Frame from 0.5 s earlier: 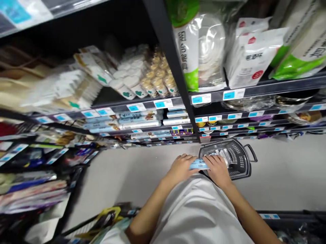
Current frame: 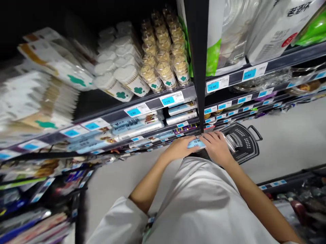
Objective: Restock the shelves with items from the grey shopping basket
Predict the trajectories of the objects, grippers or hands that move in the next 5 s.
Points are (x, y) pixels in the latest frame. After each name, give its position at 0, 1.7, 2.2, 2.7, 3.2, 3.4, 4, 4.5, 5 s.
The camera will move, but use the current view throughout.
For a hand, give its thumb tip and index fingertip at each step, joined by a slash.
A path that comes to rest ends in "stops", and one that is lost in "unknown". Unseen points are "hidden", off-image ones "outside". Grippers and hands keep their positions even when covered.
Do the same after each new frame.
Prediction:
right hand: (206, 144)/(199, 138) (198, 162)/(197, 160) (202, 162)/(200, 159) (200, 160)/(199, 157) (201, 159)/(199, 157) (201, 158)/(199, 157) (219, 161)/(219, 161) (220, 152)/(220, 150) (216, 155)/(218, 152)

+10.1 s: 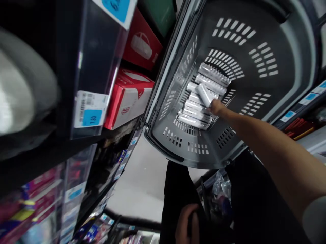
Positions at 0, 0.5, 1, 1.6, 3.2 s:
white and blue wrapped roll: (207, 98) (208, 198) hidden hidden hidden
right hand: (207, 110)/(212, 103) (213, 225)/(206, 189) unknown

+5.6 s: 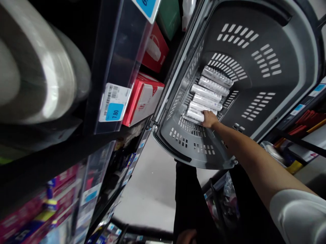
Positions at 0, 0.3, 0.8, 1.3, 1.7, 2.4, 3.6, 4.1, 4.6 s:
white and blue wrapped roll: (199, 117) (195, 121) (187, 129) (192, 151) hidden hidden hidden hidden hidden
right hand: (202, 123)/(202, 113) (197, 129)/(197, 117) (188, 138)/(190, 130) (188, 162)/(190, 152) unknown

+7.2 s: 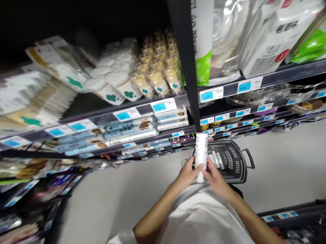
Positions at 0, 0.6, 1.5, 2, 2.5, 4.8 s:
white and blue wrapped roll: (201, 157) (162, 120) (171, 116) (171, 115) (171, 117) hidden
left hand: (203, 164)/(202, 159) (160, 127)/(158, 120) (173, 126)/(171, 113) (172, 126)/(172, 113) (173, 127)/(172, 113) (207, 168)/(206, 164)
right hand: (203, 170)/(202, 156) (212, 181)/(214, 174) (214, 183)/(215, 177) (213, 183)/(214, 177) (217, 185)/(217, 178) (207, 171)/(206, 165)

